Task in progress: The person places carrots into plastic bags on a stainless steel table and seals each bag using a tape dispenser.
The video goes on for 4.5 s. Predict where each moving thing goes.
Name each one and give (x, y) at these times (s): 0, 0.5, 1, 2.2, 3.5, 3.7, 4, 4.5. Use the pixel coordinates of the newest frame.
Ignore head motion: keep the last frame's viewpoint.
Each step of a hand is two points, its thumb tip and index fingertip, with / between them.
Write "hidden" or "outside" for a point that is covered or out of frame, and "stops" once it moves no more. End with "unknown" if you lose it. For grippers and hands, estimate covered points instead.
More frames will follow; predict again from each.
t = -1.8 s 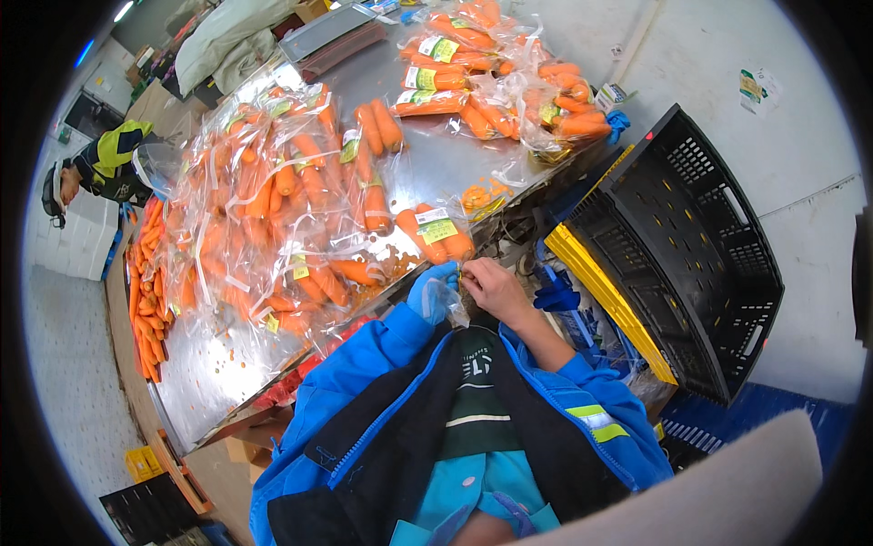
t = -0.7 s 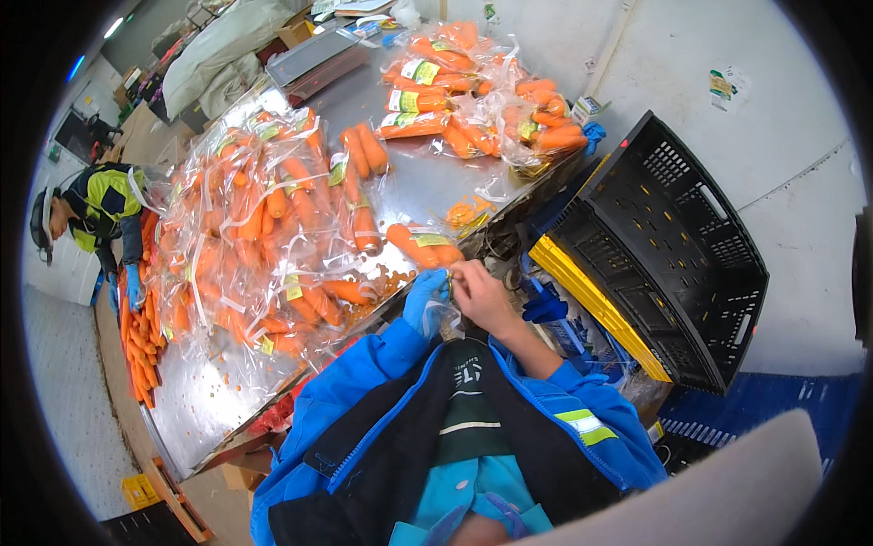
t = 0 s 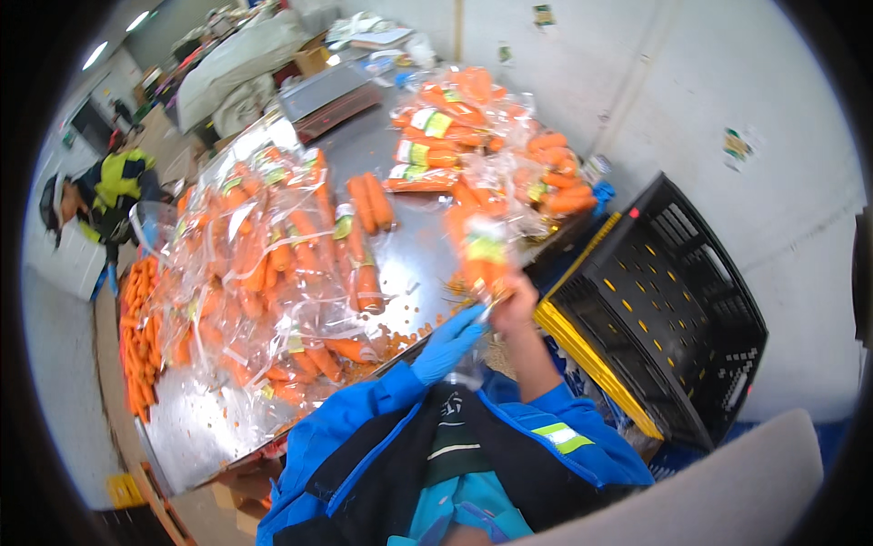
clear bag of carrots: (482, 253) (528, 151) stops
clear bag of carrots: (370, 203) (370, 203) (379, 202) (422, 240) (396, 305) (398, 305) (402, 309) (409, 307)
left hand: (477, 326)/(483, 315) (372, 287)/(354, 262) (364, 265)/(387, 272) (407, 291)/(407, 294) (399, 366)/(385, 361) (401, 366)/(395, 359) (406, 363)/(411, 362) (409, 350)/(413, 351)
right hand: (509, 272)/(501, 244) (452, 216)/(464, 199) (387, 226)/(385, 235) (442, 233)/(433, 244) (393, 355)/(394, 354) (400, 357)/(401, 356) (414, 359)/(419, 361) (427, 357)/(429, 362)

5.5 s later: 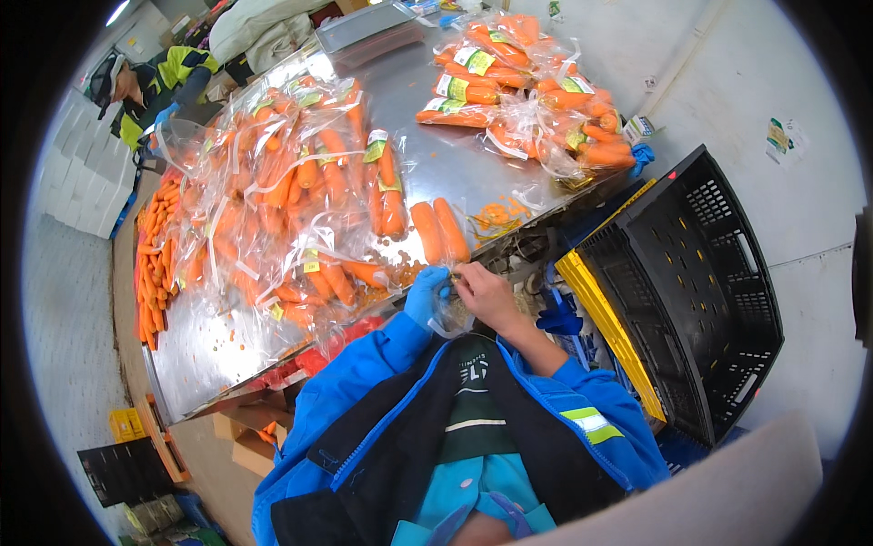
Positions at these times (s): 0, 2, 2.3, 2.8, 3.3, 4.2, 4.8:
clear bag of carrots: (439, 231) (553, 79) stops
clear bag of carrots: (379, 158) (379, 158) (379, 158) (390, 155) (397, 170) (438, 184) (413, 237)
left hand: (443, 269)/(443, 271) (398, 233)/(385, 212) (362, 250)/(363, 240) (380, 232)/(392, 239) (395, 170)/(438, 166) (439, 227)/(441, 230) (397, 284)/(408, 282)
right hand: (459, 278)/(465, 276) (394, 232)/(384, 255) (420, 238)/(421, 247) (423, 162)/(413, 167) (440, 235)/(435, 245) (463, 174)/(456, 175) (469, 219)/(474, 223)

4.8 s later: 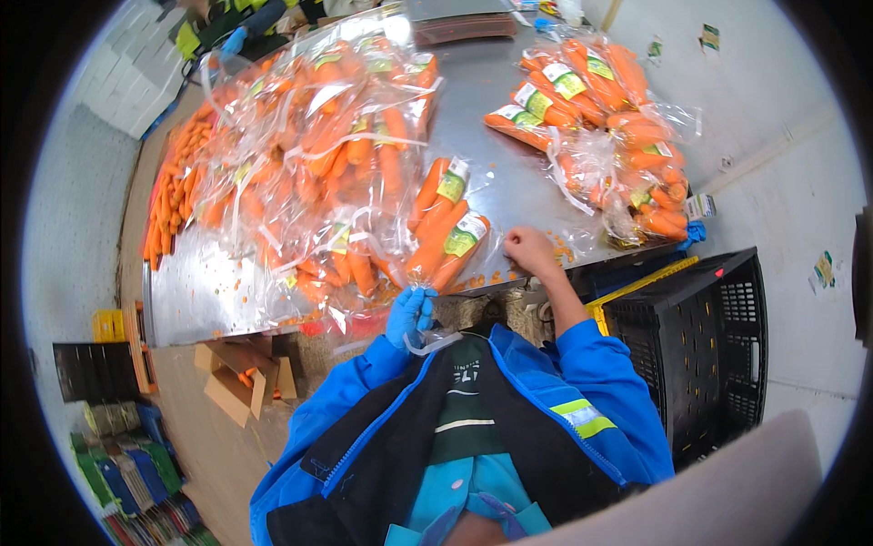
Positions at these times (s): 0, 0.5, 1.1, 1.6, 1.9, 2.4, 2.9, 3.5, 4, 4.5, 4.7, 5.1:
clear bag of carrots: (450, 246) (457, 251) (456, 262) (461, 262) (462, 263) (470, 261) (475, 258) (484, 248) (500, 237) (524, 69) (496, 70) (496, 70)
clear bag of carrots: (438, 195) (438, 195) (438, 195) (438, 195) (438, 195) (438, 195) (438, 195) (438, 195) (438, 195) (438, 195) (438, 195) (456, 200)
gold twist tie: hidden hidden (440, 321) (447, 320) (452, 318) (468, 313) (489, 304) (488, 301) hidden hidden hidden hidden
left hand: (421, 290)/(432, 292) (434, 323)/(429, 317) (436, 323)/(440, 322) (437, 310)/(440, 316) (443, 311)/(446, 317) (458, 306)/(455, 310) (465, 299)/(462, 304) (477, 286)/(477, 292) (508, 280)/(511, 281) (419, 267)/(399, 238) (419, 270)/(407, 252) (426, 263)/(443, 269)
right hand: (510, 242)/(513, 247) (422, 309)/(430, 303) (446, 324)/(447, 329) (451, 324)/(450, 328) (456, 332)/(463, 328) (474, 321)/(475, 324) (488, 312)/(490, 314) (491, 306)/(493, 298) (523, 244)/(491, 246) (535, 70)/(545, 60) (476, 179)/(475, 194) (474, 233)/(456, 237)

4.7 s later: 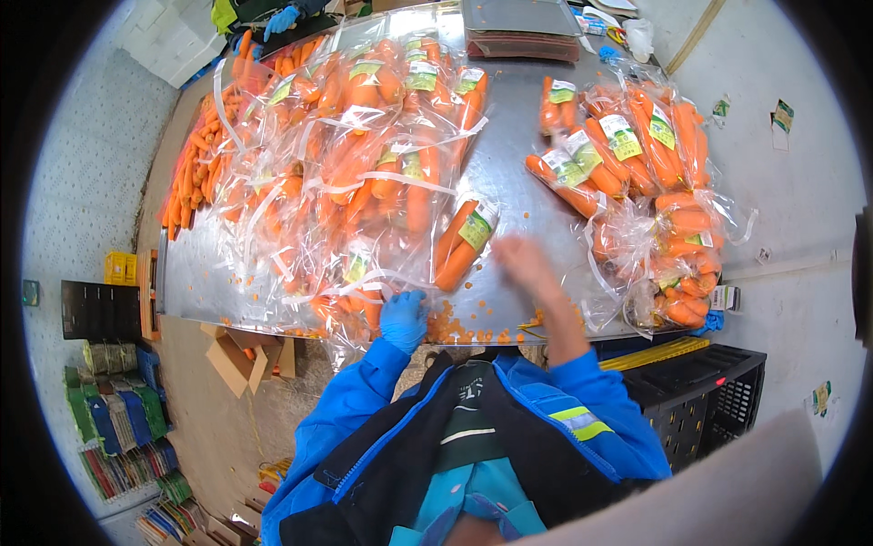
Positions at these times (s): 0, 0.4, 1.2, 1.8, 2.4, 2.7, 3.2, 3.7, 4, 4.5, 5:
clear bag of carrots: (464, 244) (480, 256) (474, 304) (483, 276) (451, 296) (455, 285) (456, 288) (456, 298) (460, 300) (464, 308) (471, 311)
gold twist tie: hidden hidden hidden hidden hidden hidden hidden (451, 346) (449, 347) (456, 357) (472, 361)
left hand: (431, 310)/(422, 290) (436, 324)/(452, 327) (462, 336)/(485, 353) (460, 314)/(467, 327) (426, 346)/(440, 349) (435, 342)/(439, 342) (435, 346)/(434, 339) (444, 350)/(447, 351) (445, 343)/(448, 342) (453, 345)/(455, 340) (466, 347)/(468, 341)
right hand: (505, 236)/(502, 247) (491, 295)/(472, 296) (496, 309)/(464, 296) (552, 276)/(551, 269) (578, 272)/(582, 267) (435, 319)/(424, 309) (436, 345)/(437, 341) (455, 349)/(455, 352) (454, 353)/(451, 357) (459, 364)/(465, 360) (479, 364)/(483, 362)

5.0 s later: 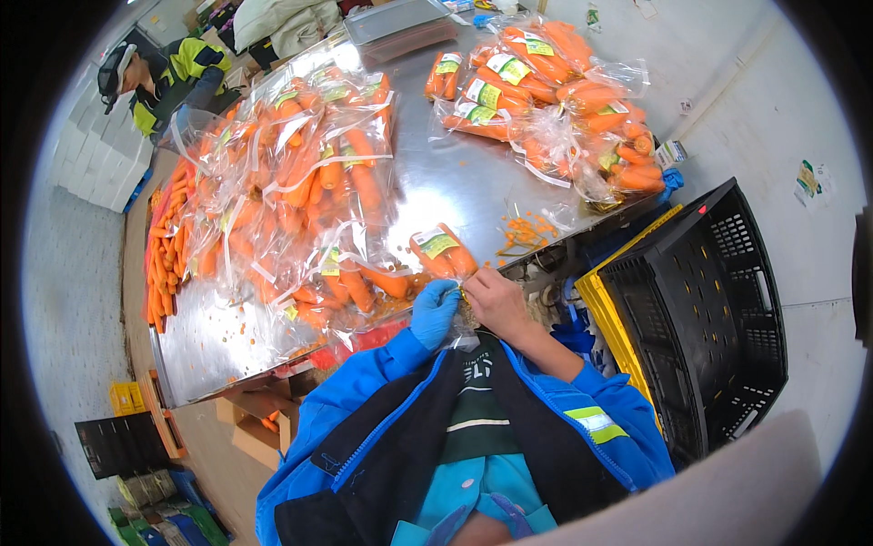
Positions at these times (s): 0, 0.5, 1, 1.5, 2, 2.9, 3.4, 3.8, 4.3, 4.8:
clear bag of carrots: (443, 253) (451, 251) (451, 247) (453, 243) (471, 77) (458, 72) stops
clear bag of carrots: hidden hidden hidden (366, 179) (366, 179) (356, 137) (430, 207) (449, 227) (441, 241) (433, 264)
gold twist tie: (462, 291) (471, 285) (476, 274) hidden hidden hidden hidden hidden hidden hidden
left hand: (456, 292)/(455, 287) (462, 290)/(464, 282) (465, 284)/(466, 275) (471, 277)/(473, 268) (434, 243)/(427, 226) (335, 160)/(365, 133) (405, 207)/(432, 196) (441, 288)/(458, 298) (442, 282)/(452, 289) (434, 309)/(450, 311)
right hand: (471, 292)/(473, 288) (479, 284)/(480, 296) (479, 277)/(479, 285) (486, 255)/(481, 274) (468, 78)/(470, 74) (399, 174)/(393, 184) (443, 214)/(402, 228) (456, 226)/(441, 233) (481, 226)/(484, 230) (486, 222)/(488, 227)

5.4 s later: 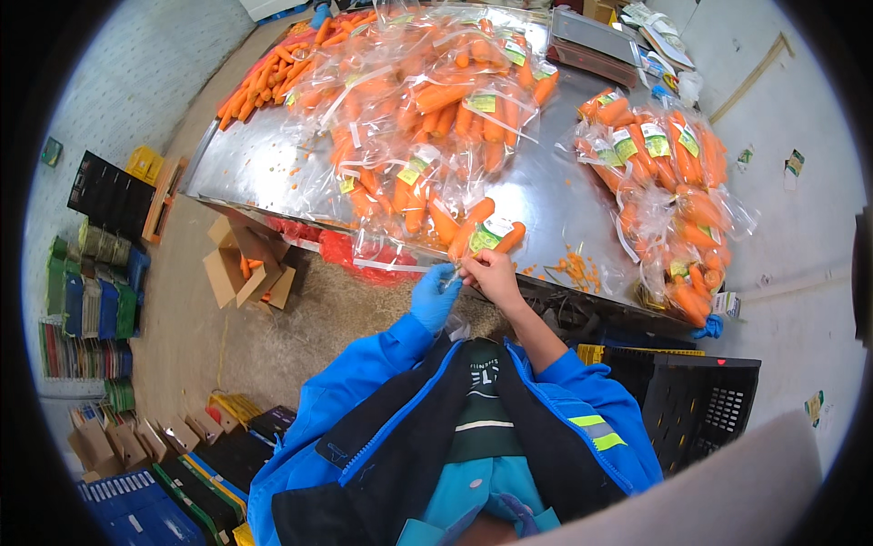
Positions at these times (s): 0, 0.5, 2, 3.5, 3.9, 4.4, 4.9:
clear bag of carrots: (487, 233) (487, 240) (494, 244) (641, 129) (619, 124) stops
clear bag of carrots: hidden hidden (488, 132) (488, 132) (489, 125) (504, 166) (521, 257)
gold twist tie: (456, 274) (464, 285) (490, 285) hidden hidden hidden hidden
left hand: (458, 281)/(451, 268) (458, 280)/(460, 284) (477, 269)/(480, 276) (482, 247)/(487, 235) (432, 202)/(453, 216) (479, 179)/(513, 199) (463, 282)/(462, 303)
right hand: (467, 258)/(466, 266) (470, 285)/(468, 291) (497, 297)/(509, 285) (626, 144)/(623, 144) (478, 172)/(473, 180) (523, 234)/(477, 233) (526, 256)/(521, 251)

